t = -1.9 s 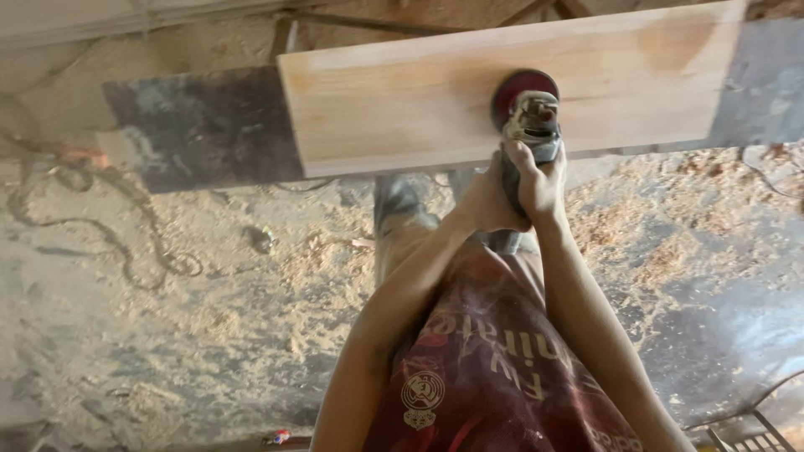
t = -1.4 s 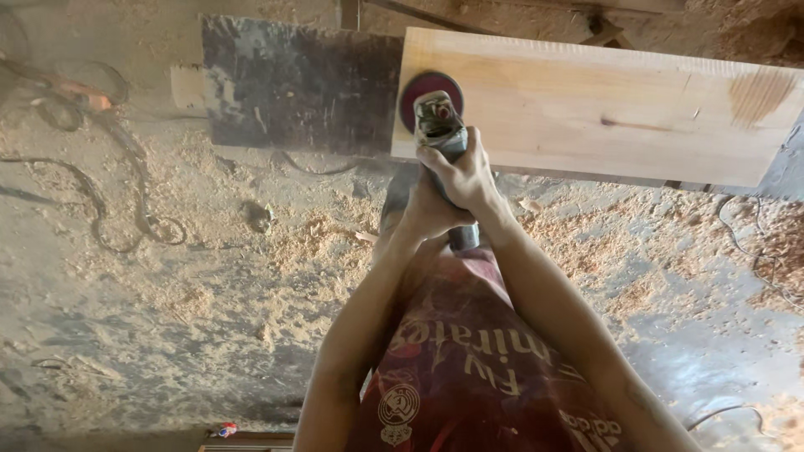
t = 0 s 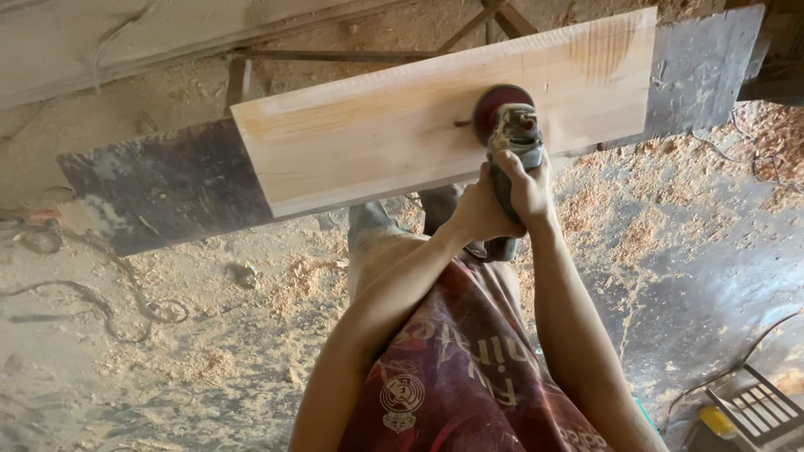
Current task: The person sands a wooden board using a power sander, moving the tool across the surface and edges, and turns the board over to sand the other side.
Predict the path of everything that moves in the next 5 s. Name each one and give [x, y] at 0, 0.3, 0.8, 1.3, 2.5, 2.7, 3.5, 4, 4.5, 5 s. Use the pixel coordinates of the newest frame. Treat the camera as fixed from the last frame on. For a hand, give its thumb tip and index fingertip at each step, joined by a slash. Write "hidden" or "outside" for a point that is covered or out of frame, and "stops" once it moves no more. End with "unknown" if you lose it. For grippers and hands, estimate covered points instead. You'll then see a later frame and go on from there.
angle grinder with sanding disc: [515, 148] [537, 144] [416, 146] [309, 168] [498, 141] [410, 136] [318, 135] [376, 119] [413, 110] [482, 110]
left hand: [524, 233]/[490, 167] [517, 227]/[499, 159] [436, 225]/[404, 162] [367, 231]/[312, 171] [493, 226]/[469, 156] [437, 217]/[399, 153] [374, 202]/[332, 149] [424, 193]/[382, 138] [451, 190]/[410, 131] [494, 200]/[460, 131]
right hand: [504, 158]/[506, 142] [530, 140]/[528, 134] [396, 154]/[407, 138] [292, 183]/[325, 158] [487, 141]/[488, 132] [393, 146]/[401, 130] [296, 148]/[306, 136] [351, 128]/[358, 118] [394, 115]/[399, 101] [474, 112]/[475, 99]

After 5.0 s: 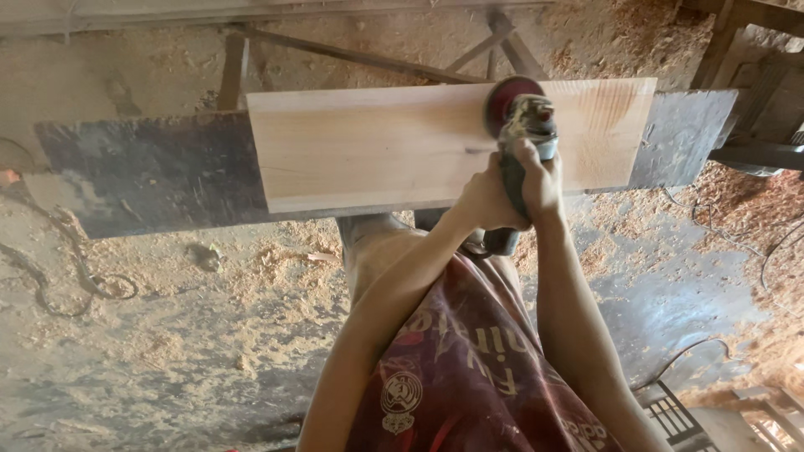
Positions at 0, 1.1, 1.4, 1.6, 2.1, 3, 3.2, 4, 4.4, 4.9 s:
angle grinder with sanding disc: [526, 143] [395, 155] [518, 160] [583, 179] [635, 275] [534, 199] [443, 130] [398, 123] [452, 128] [494, 137]
pale wooden board with dark knot: [452, 144] [452, 144] [452, 144] [452, 144] [503, 127] [368, 130] [336, 114] stops
left hand: [526, 226]/[497, 157] [424, 229]/[393, 161] [508, 234]/[487, 166] [556, 249]/[551, 178] [546, 93]/[529, 66] [391, 129]/[384, 108] [421, 225]/[397, 158] [435, 201]/[395, 140] [469, 208]/[435, 155] [495, 213]/[469, 157]
right hand: [522, 144]/[520, 132] [380, 165]/[398, 144] [510, 160]/[510, 147] [589, 177]/[585, 167] [637, 270]/[635, 256] [512, 207]/[525, 186] [429, 140]/[440, 116] [384, 122]/[404, 118] [444, 128]/[450, 119] [490, 132]/[493, 123]

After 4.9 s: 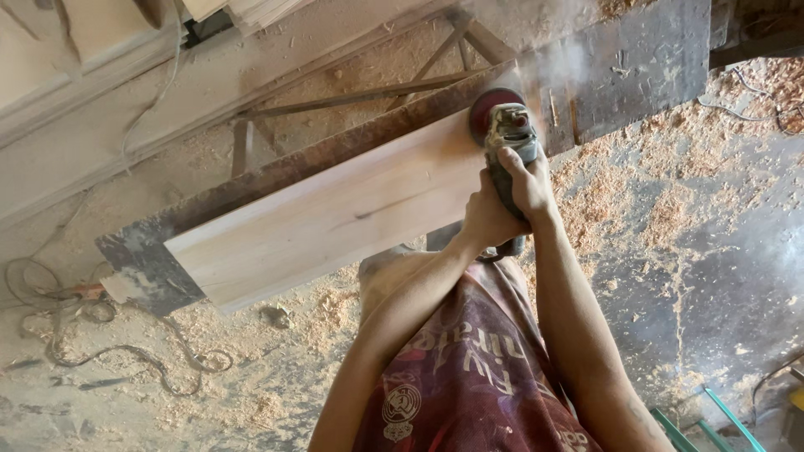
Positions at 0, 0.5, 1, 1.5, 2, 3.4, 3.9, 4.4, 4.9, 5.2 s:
angle grinder with sanding disc: [511, 151] [535, 158] [403, 178] [492, 169] [402, 160] [395, 201] [514, 175] [428, 197] [521, 164] [554, 146]
left hand: [538, 222]/[496, 174] [531, 235]/[505, 170] [452, 238]/[423, 190] [519, 238]/[485, 177] [439, 227]/[411, 172] [447, 257]/[419, 207] [532, 248]/[506, 179] [468, 230]/[454, 206] [549, 227]/[522, 173] [571, 218]/[541, 154]
right hand: [503, 151]/[506, 137] [531, 157]/[528, 144] [392, 191]/[415, 170] [482, 175]/[493, 157] [389, 171]/[411, 154] [385, 218]/[407, 189] [506, 181]/[514, 164] [422, 210]/[442, 183] [515, 173]/[527, 158] [549, 148]/[555, 140]

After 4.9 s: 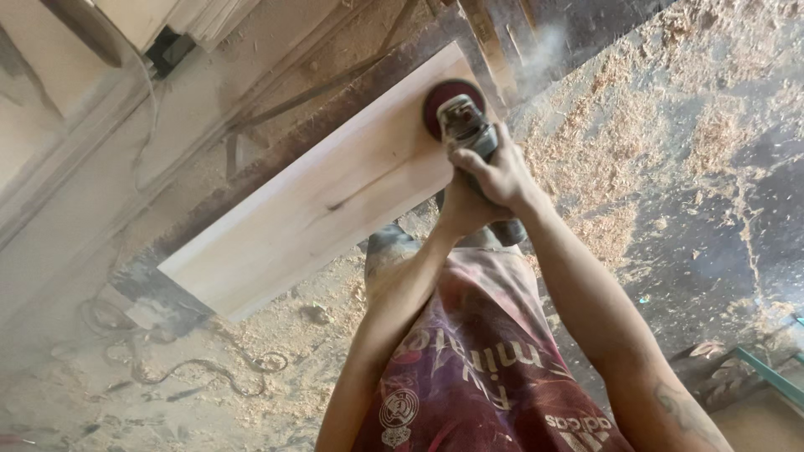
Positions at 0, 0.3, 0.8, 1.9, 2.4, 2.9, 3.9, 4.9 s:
angle grinder with sanding disc: [471, 142] [512, 110] [455, 137] [421, 187] [495, 148] [471, 181] [464, 192] [124, 274]
left hand: [514, 205]/[480, 149] [537, 192]/[500, 122] [502, 206]/[477, 158] [436, 206]/[454, 204] [510, 216]/[497, 158] [500, 232]/[484, 194] [497, 234]/[483, 206] [200, 263]/[159, 277]
right hand: [457, 157]/[480, 132] [494, 120]/[509, 104] [436, 161]/[454, 134] [412, 211]/[436, 179] [471, 160]/[492, 143] [452, 202]/[472, 169] [477, 171]/[465, 146] [410, 101]/[427, 79]

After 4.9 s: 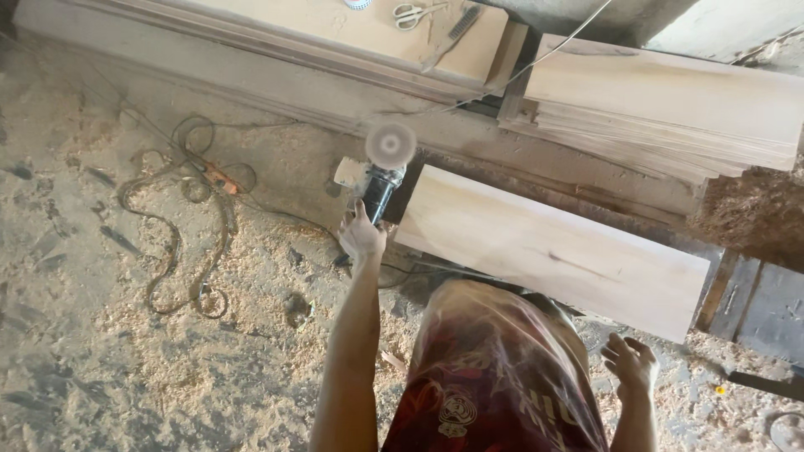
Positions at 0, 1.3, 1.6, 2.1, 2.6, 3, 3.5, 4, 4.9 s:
angle grinder with sanding disc: [381, 183] [346, 213] stops
pale wooden board with dark knot: [549, 251] [549, 251] [512, 252] [556, 249] [566, 211] [539, 238] [521, 278] [514, 225] [568, 153]
left hand: [381, 226]/[355, 199] [382, 251]/[355, 254] [395, 240]/[377, 233] [420, 213]/[406, 208] [436, 138]/[431, 164] [446, 192]/[447, 203] [489, 278]/[490, 272] [531, 235]/[537, 213] [605, 154]/[593, 167]

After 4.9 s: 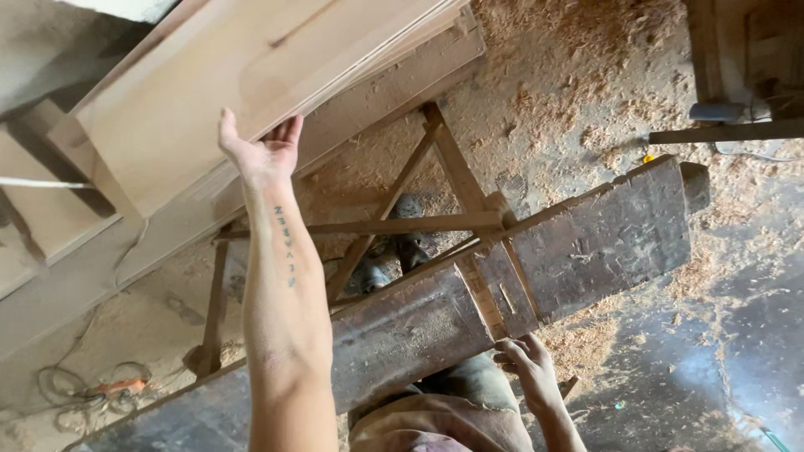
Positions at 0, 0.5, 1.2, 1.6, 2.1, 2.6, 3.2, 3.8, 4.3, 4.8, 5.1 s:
pale wooden board with dark knot: [270, 56] [276, 15] stops
wooden board with orange patches: hidden hidden outside outside [667, 254] [626, 367] outside outside [528, 418] [539, 434] outside
left hand: [226, 107]/[255, 106] [346, 33]/[330, 67] [337, 150]/[327, 143] [300, 254]/[291, 240] [475, 359]/[459, 335] [455, 401]/[452, 385] outside outside outside/[306, 451] outside outside
right hand: [511, 343]/[506, 340] [550, 330]/[542, 324] outside [787, 221]/[782, 210] [516, 352]/[506, 347] [542, 390]/[509, 372] [541, 363]/[511, 335] [528, 417]/[517, 380] [556, 419]/[562, 393] [545, 420]/[549, 387] outside/[568, 429]

